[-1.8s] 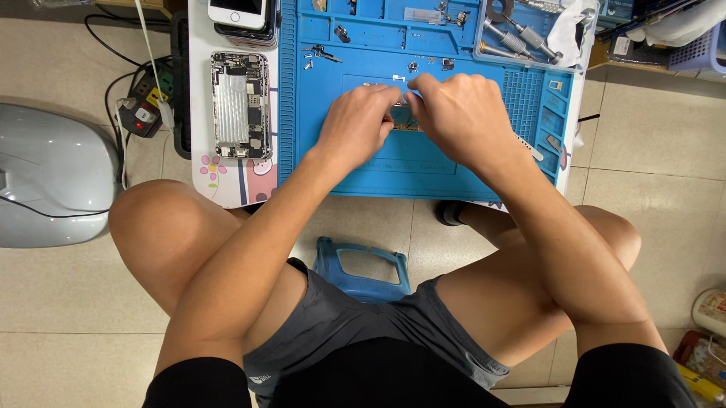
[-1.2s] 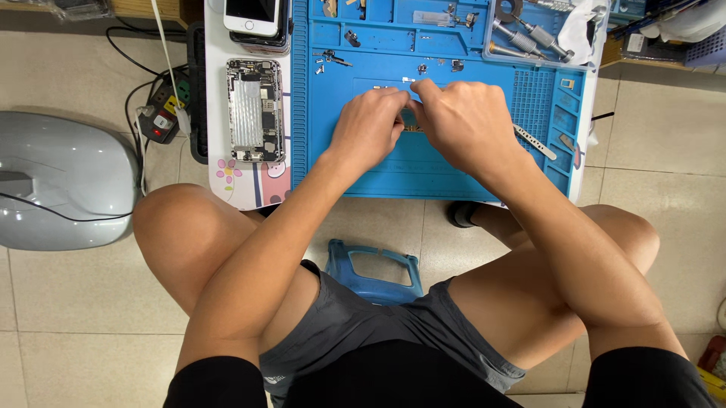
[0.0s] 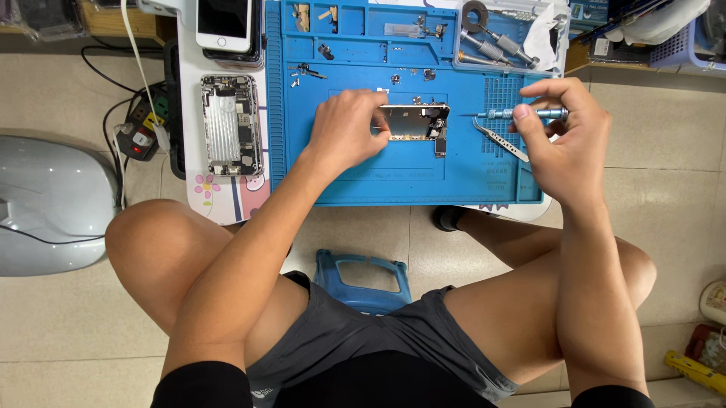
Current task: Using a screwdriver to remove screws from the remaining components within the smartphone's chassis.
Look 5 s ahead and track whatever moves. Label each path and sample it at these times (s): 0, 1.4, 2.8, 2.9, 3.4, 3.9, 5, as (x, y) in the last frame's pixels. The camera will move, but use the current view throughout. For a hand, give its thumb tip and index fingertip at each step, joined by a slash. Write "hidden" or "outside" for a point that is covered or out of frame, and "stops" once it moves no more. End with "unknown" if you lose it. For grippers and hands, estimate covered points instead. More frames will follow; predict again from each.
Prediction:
gold smartphone chassis: (402, 121) (402, 129) (405, 132) (407, 130) (428, 105) (418, 128) (388, 115)
light blue precision screwdriver: (520, 114) (504, 39) (515, 39) stops
left hand: (372, 130)/(378, 131) (386, 132)/(385, 133) (393, 138)/(384, 132) (393, 141)/(388, 128) (414, 144)/(409, 119) (420, 141)/(424, 136) (363, 120)/(370, 118)
right hand: (518, 104)/(523, 98) (517, 38)/(512, 31) (437, 121)/(436, 121) (439, 120)/(439, 119) (480, 118)/(483, 113) (471, 147)/(469, 146) (446, 134)/(452, 128)

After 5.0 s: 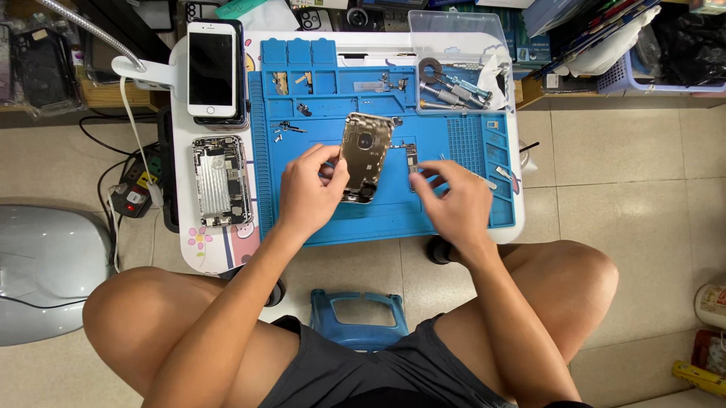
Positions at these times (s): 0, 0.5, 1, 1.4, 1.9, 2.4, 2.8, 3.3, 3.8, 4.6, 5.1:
gold smartphone chassis: (364, 158) (354, 173) (367, 180) stops
curved metal tweezers: (479, 178) (463, 166) (399, 105) (378, 84) (383, 77) (378, 88) (382, 97) (377, 99) (367, 113) (355, 202) (353, 201)
left hand: (341, 165)/(347, 162) (336, 167)/(354, 157) (353, 170)/(363, 159) (350, 193)/(354, 162) (350, 195)/(353, 167) (357, 197)/(358, 179) (359, 195)/(359, 175) (349, 208)/(346, 197) (345, 210)/(341, 196) (348, 199)/(346, 197) (344, 203)/(340, 205)
right hand: (415, 171)/(420, 165) (459, 172)/(463, 166) (425, 106)/(413, 104) (392, 93)/(390, 91) (388, 94)/(386, 93) (386, 99)/(383, 98) (390, 106)/(387, 103) (388, 103)/(383, 100) (388, 116)/(385, 113) (379, 195)/(375, 196) (373, 195)/(369, 197)

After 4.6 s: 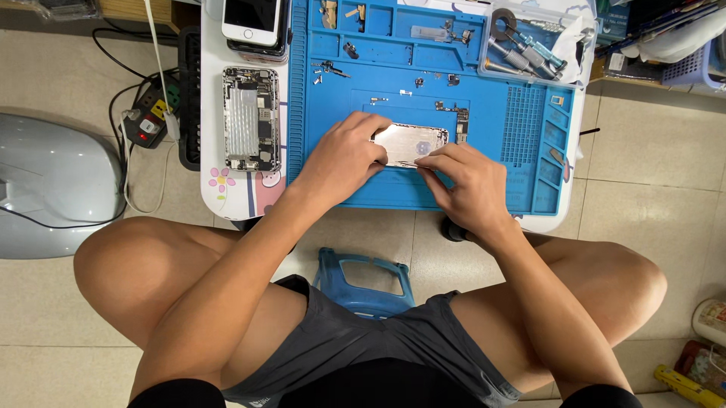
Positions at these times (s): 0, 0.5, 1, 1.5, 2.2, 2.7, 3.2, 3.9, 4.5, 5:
curved metal tweezers: (430, 170) (421, 171) (415, 171) (418, 170) (445, 153) (448, 129) (456, 138) (451, 153) (451, 156) (439, 177)
left hand: (385, 163)/(383, 161) (379, 168)/(375, 169) (377, 170)/(375, 170) (374, 171)/(375, 171) (374, 168)/(376, 170) (375, 169)/(375, 173) (387, 164)/(390, 152) (387, 147)/(394, 146) stops
right hand: (424, 164)/(420, 165) (418, 163)/(412, 165) (412, 167)/(408, 168) (413, 166)/(409, 168) (430, 148)/(426, 141) (436, 135)/(436, 122) (448, 136)/(442, 134) (445, 149)/(441, 146) (447, 149)/(440, 149) (440, 170)/(429, 170)

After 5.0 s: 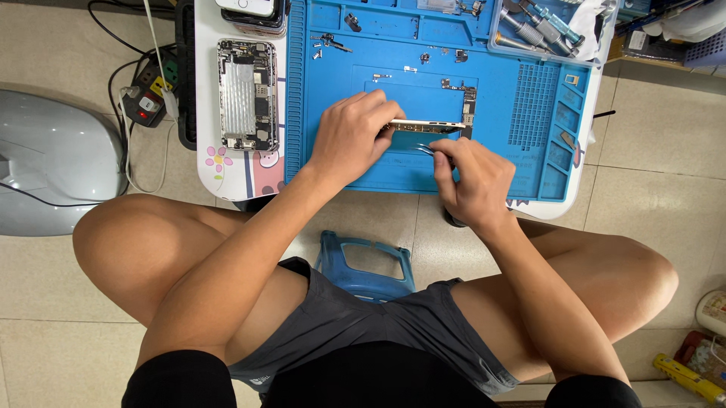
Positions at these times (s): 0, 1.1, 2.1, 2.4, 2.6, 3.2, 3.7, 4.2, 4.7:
light blue precision screwdriver: (558, 25) (558, 25) (558, 25) (558, 25) (558, 25) (546, 32) outside (577, 2) (560, 106)
curved metal tweezers: (441, 158) (422, 145) (552, 131) (540, 128) (531, 136) stops
right hand: (442, 151)/(431, 150) (419, 137)/(424, 140) (522, 124)/(519, 117) (521, 121)/(522, 117) (516, 112)/(554, 82) (554, 41)/(555, 35) (571, 18)/(579, 5) (579, 17)/(590, 4) (542, 110)/(543, 99)

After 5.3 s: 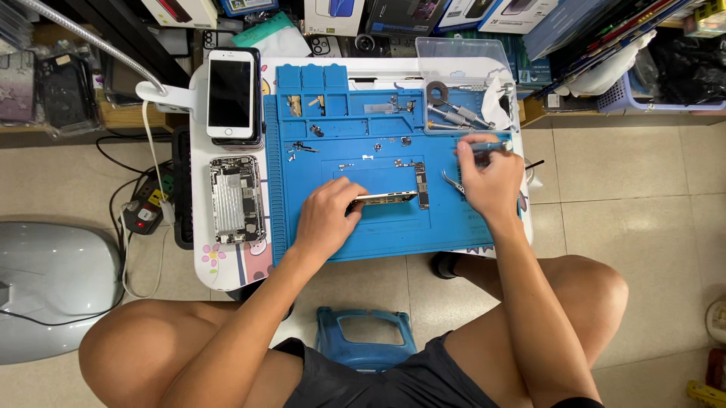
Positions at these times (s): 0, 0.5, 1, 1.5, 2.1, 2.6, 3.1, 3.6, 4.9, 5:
light blue precision screwdriver: (485, 146) (428, 130) (422, 133) (471, 128) (427, 188) stops
right hand: (463, 145)/(461, 144) (412, 127)/(414, 115) (409, 130)/(411, 119) (449, 120)/(450, 118) (404, 182)/(408, 182) stops

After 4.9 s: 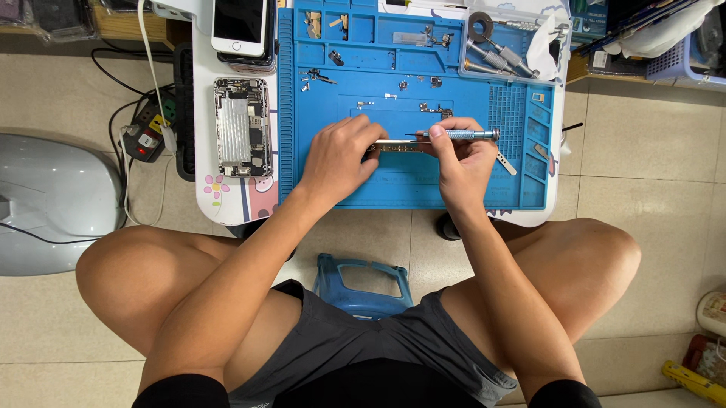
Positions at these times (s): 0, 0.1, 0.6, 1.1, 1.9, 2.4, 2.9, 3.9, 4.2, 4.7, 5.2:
gold smartphone chassis: (403, 146) (403, 146) (403, 143) (399, 142) (399, 143) (399, 145) (399, 143) (397, 145) (399, 143) (393, 144) (388, 143)
light blue precision screwdriver: (456, 135) (456, 135) (457, 130) (451, 132) (449, 134) (450, 134) (449, 135) (462, 130) (428, 140) (412, 135) (400, 138)
left hand: (369, 149)/(381, 143) (370, 151)/(380, 143) (400, 142)/(398, 128) (403, 138)/(405, 125) (401, 137)/(404, 130) (401, 138)/(405, 131) (401, 142)/(403, 122) (373, 148)/(386, 137) stops
right hand: (436, 126)/(435, 130) (435, 126)/(435, 130) (439, 124)/(438, 128) (429, 125)/(429, 130) (428, 128)/(427, 130) (425, 128)/(426, 131) (427, 128)/(427, 131) (474, 119)/(450, 123) (417, 132)/(417, 140) (410, 124)/(413, 134) (395, 131)/(401, 136)

